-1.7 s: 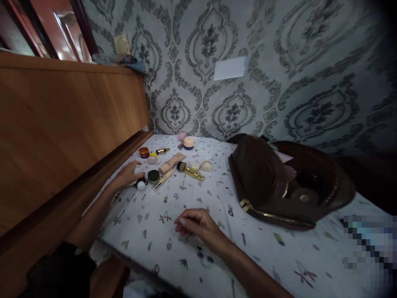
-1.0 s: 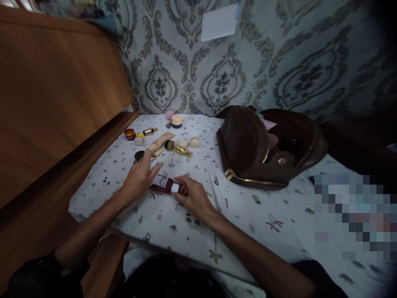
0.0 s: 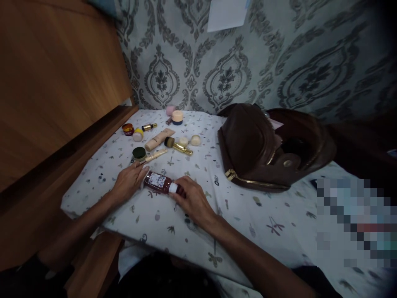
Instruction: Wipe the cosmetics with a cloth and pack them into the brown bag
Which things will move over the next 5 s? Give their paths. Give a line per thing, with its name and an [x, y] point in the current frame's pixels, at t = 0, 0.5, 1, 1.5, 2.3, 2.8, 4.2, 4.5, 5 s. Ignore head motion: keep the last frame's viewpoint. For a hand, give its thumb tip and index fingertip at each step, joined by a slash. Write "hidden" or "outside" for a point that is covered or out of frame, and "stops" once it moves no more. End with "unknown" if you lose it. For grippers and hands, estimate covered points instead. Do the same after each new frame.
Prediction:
dark red bottle with white cap: [160, 183] [165, 179] [168, 180] [163, 181] [173, 173] [176, 173] [178, 167] [176, 168] [174, 169]
white wiping cloth: hidden [144, 174] [153, 168] [157, 171] [162, 174] [168, 165] [161, 165] [160, 164] [162, 161]
left hand: [148, 167]/[148, 175] [141, 179]/[150, 169] [156, 175]/[166, 167] [147, 171]/[156, 162] [154, 182]/[165, 183] [156, 174]/[171, 166] [157, 171]/[161, 166] [157, 169]/[164, 163] [157, 165]/[165, 158]
right hand: [172, 193]/[172, 190] [174, 180]/[176, 177] [177, 182]/[176, 175] [176, 184]/[173, 175] [182, 171]/[185, 179] [185, 170]/[183, 170] [185, 173]/[188, 167] [186, 171]/[185, 168] [185, 176]/[181, 168]

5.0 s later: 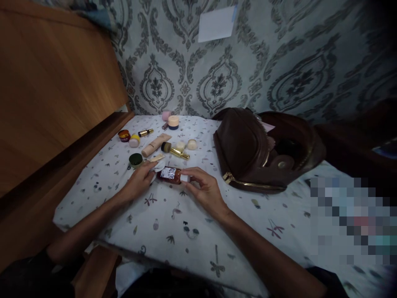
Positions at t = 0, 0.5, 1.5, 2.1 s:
dark red bottle with white cap: [172, 175] [174, 178] [186, 185] [223, 178]
white wiping cloth: [159, 166] [176, 168] [191, 165] [199, 181]
left hand: [154, 171]/[162, 163] [169, 168]/[182, 166] [176, 171]/[191, 160] [198, 182]/[208, 181]
right hand: [183, 181]/[178, 174] [184, 180]/[178, 172] [181, 187]/[186, 176] [233, 167]/[230, 163]

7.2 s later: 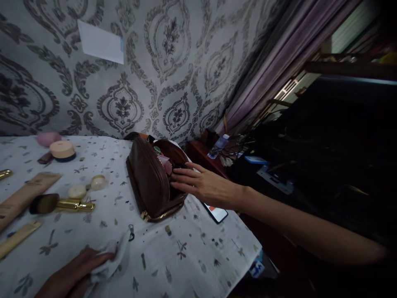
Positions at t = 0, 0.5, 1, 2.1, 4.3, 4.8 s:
white wiping cloth: hidden hidden hidden [101, 266] hidden [97, 288]

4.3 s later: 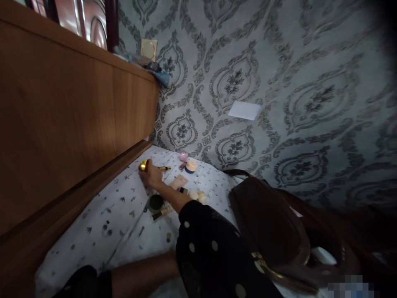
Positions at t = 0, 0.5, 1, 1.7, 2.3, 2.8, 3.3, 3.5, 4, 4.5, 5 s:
white wiping cloth: hidden [222, 285] [185, 234] [191, 227] [221, 255] [223, 251] [218, 241] [233, 248] [221, 248] [223, 259] [208, 255]
small jar with yellow lid: hidden hidden hidden hidden hidden hidden [218, 237] hidden hidden hidden [212, 253]
red jar with gold lid: [145, 166] [179, 206] [209, 228] [209, 256] [211, 262] stops
right hand: [141, 169]/[146, 163] [172, 215]/[175, 196] [199, 236]/[206, 214] [196, 265]/[202, 237] [235, 245]/[219, 230] [231, 253]/[225, 239] [237, 248]/[227, 233] [242, 245]/[231, 231] [239, 254]/[230, 247] [226, 267]/[227, 248] [221, 272]/[227, 257]

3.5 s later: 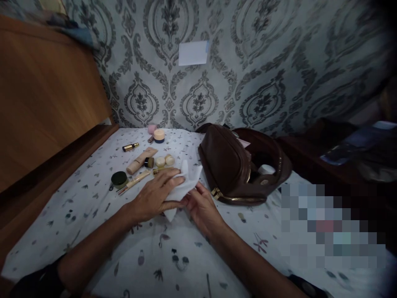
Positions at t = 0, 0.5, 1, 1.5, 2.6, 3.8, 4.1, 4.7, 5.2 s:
white wiping cloth: [181, 190] [172, 194] [168, 200] [156, 203] [165, 191] [162, 190] [165, 189] [171, 193] [166, 199]
small jar with yellow lid: hidden hidden hidden [166, 201] [180, 187] [178, 192] [180, 190] [186, 182] [184, 187]
left hand: [182, 201]/[185, 181] [179, 194]/[171, 188] [172, 175]/[166, 192] [173, 174]/[165, 189] [168, 180]/[175, 178] [172, 178]/[170, 184] [171, 179]/[171, 179] [175, 187]/[179, 183] [172, 180]/[178, 177]
right hand: [185, 184]/[183, 177] [178, 192]/[179, 190] [171, 206]/[169, 191] [169, 211]/[167, 198] [185, 185]/[186, 181] [171, 203]/[174, 181] [177, 195]/[177, 180] [181, 190]/[185, 172] [185, 191]/[184, 176]

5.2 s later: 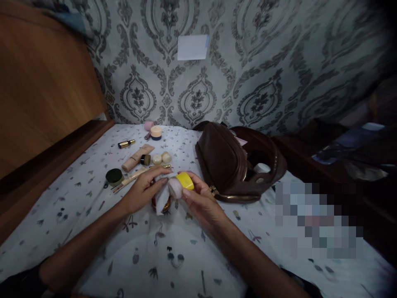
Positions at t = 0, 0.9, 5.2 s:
small jar with yellow lid: [181, 185] [185, 179] [253, 168]
right hand: [182, 189]/[181, 174] [179, 187]/[186, 173] [260, 182]/[259, 176]

